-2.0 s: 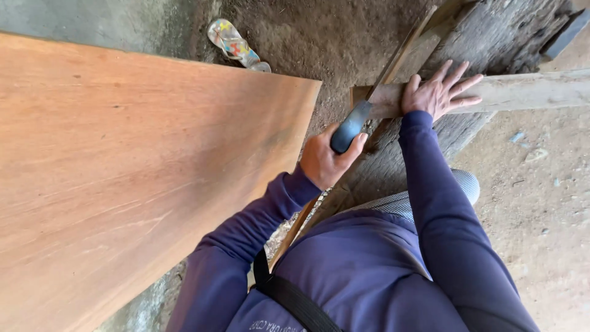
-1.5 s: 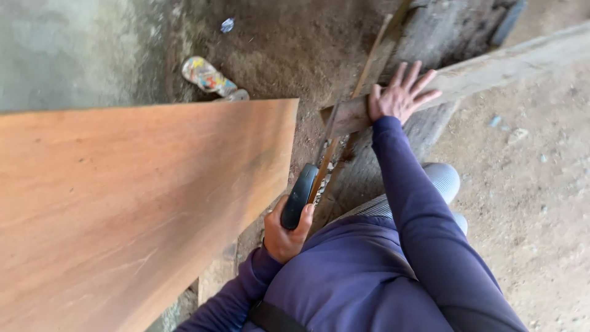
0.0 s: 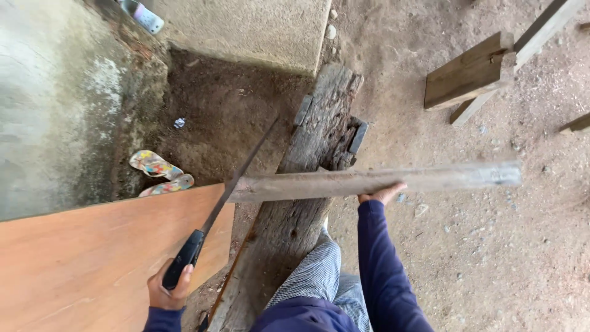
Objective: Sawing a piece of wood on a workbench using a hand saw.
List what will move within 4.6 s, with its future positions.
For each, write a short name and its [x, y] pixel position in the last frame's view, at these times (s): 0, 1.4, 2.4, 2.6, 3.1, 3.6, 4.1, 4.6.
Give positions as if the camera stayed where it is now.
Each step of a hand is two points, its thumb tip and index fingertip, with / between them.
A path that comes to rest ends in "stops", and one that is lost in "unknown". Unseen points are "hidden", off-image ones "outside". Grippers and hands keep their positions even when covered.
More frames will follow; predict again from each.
hand saw with black handle: [221, 201] outside outside outside outside outside outside outside
long narrow grey wooden plank: [373, 183] outside outside outside outside outside outside outside
left hand: [188, 266]/[184, 273] outside outside outside outside outside outside outside
right hand: [411, 185]/[388, 180] outside outside outside outside outside outside outside

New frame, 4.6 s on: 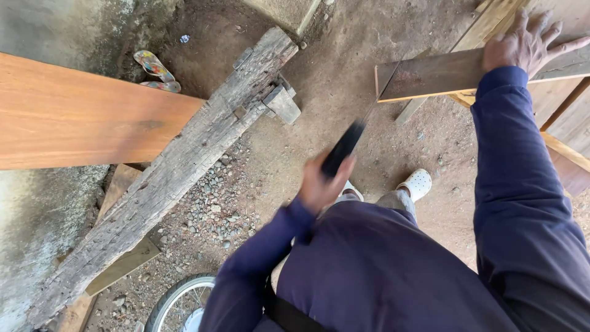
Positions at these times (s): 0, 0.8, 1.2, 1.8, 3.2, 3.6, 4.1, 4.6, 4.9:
hand saw with black handle: [373, 103] [388, 79] [349, 145] [360, 126] [354, 108] [361, 113] [415, 92] [408, 102] [413, 103]
long narrow grey wooden plank: [535, 65] [549, 64] [551, 60] [556, 53] [589, 50] outside outside outside outside
left hand: [351, 161]/[347, 165] [366, 130]/[363, 135] [299, 235]/[299, 238] [327, 188]/[313, 177] [297, 191]/[297, 201] [309, 201]/[311, 209] [365, 191]/[362, 202] [355, 199]/[355, 208] [360, 195]/[354, 204]
right hand: [502, 43]/[526, 7] [505, 46]/[516, 12] [504, 37]/[516, 11] [507, 34]/[509, 13] [483, 25]/[483, 25] [477, 32]/[485, 32] [526, 3]/[529, 1] outside [512, 2]/outside

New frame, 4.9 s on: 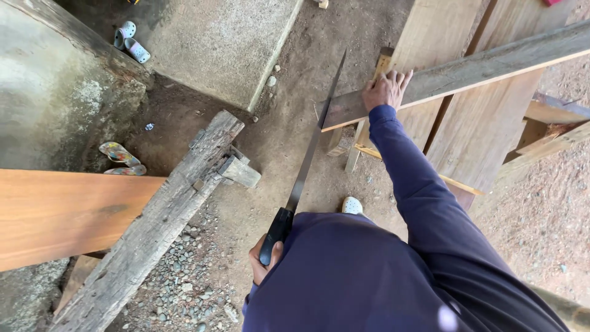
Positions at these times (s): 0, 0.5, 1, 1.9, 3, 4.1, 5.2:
hand saw with black handle: [307, 160] [305, 159] [322, 144] [318, 157] [345, 188] [340, 201] [348, 142]
long narrow grey wooden plank: [466, 73] [463, 74] [490, 57] [479, 61] [508, 47] [447, 78] [449, 82]
left hand: [279, 241]/[278, 250] [279, 239]/[278, 246] [306, 222]/[307, 233] [287, 236]/[290, 245] [340, 271]/[344, 278] [340, 291]/[333, 295] [347, 184]/[348, 187]
right hand: [371, 81]/[380, 77] [368, 80]/[372, 85] [380, 66]/[385, 71] [381, 75]/[385, 79] [379, 82]/[386, 83] [386, 86]/[389, 85] [384, 93]/[388, 95]

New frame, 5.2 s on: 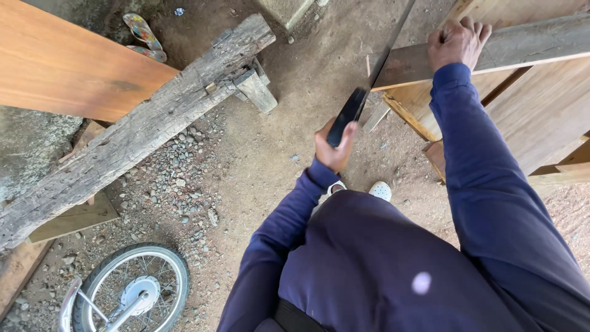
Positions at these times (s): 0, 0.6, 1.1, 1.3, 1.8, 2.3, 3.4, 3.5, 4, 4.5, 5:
hand saw with black handle: [373, 78] [365, 93] [348, 119] [370, 81] [359, 101] [351, 117] [366, 93] [374, 74] [352, 123] [354, 108] [359, 90]
long narrow grey wooden plank: [525, 46] [521, 45] [521, 43] [518, 46] [526, 42] [525, 40] [533, 41] [531, 45] [528, 43] [531, 42] [505, 49]
left hand: [353, 126]/[353, 129] [344, 151]/[342, 152] [308, 204]/[306, 209] [356, 132]/[357, 126] [330, 191]/[326, 189] [317, 203]/[314, 202] [339, 174]/[337, 172] [357, 130]/[355, 128] [315, 201]/[309, 206] [321, 192]/[318, 193] [338, 168]/[333, 166]
right hand: [441, 37]/[443, 42] [438, 34]/[440, 45] [441, 29]/[443, 42] [440, 29]/[444, 39] [444, 23]/[444, 36] [446, 19]/[445, 33] [446, 29]/[448, 42] stops

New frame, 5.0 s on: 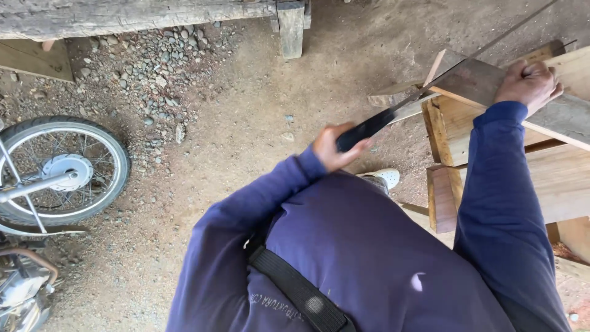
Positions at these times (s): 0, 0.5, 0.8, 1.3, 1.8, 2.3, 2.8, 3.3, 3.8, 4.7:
hand saw with black handle: [438, 79] [446, 73] [421, 95] [420, 91] [443, 69] [465, 51] [427, 87] [443, 87] [460, 63] [410, 91]
long narrow grey wooden plank: [558, 118] [555, 120] [568, 121] [574, 118] [581, 123] [585, 122] outside outside outside [583, 119]
left hand: [369, 146]/[361, 141] [398, 119]/[392, 119] [356, 160]/[344, 157] [342, 157]/[337, 153] [382, 131]/[380, 127] [412, 113]/[401, 105] [360, 158]/[349, 149] [401, 154]/[380, 120] [413, 123]/[398, 97] [368, 145]/[353, 120]
right hand: [522, 68]/[518, 79] [527, 67]/[518, 80] [531, 64]/[520, 77] [530, 63]/[522, 75] [526, 62]/[521, 74] [526, 55]/[523, 71] [526, 52]/[524, 66] [522, 51]/[514, 69] [521, 51]/[515, 70] [520, 56]/[516, 68]

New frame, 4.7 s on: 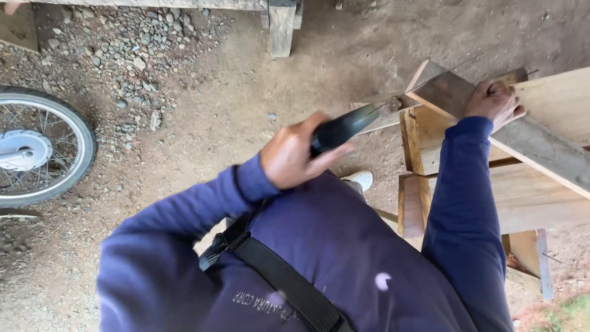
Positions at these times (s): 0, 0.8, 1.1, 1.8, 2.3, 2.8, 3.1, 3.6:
hand saw with black handle: [389, 103] [436, 78] [401, 101] [389, 108] [401, 99] [407, 95] [397, 96] [388, 101]
left hand: [345, 151]/[333, 126] [407, 107]/[399, 85] [353, 143]/[345, 118] [311, 174]/[307, 150] [319, 162]/[314, 146] [330, 155]/[327, 143] [308, 163]/[302, 157] [299, 169]/[298, 157]

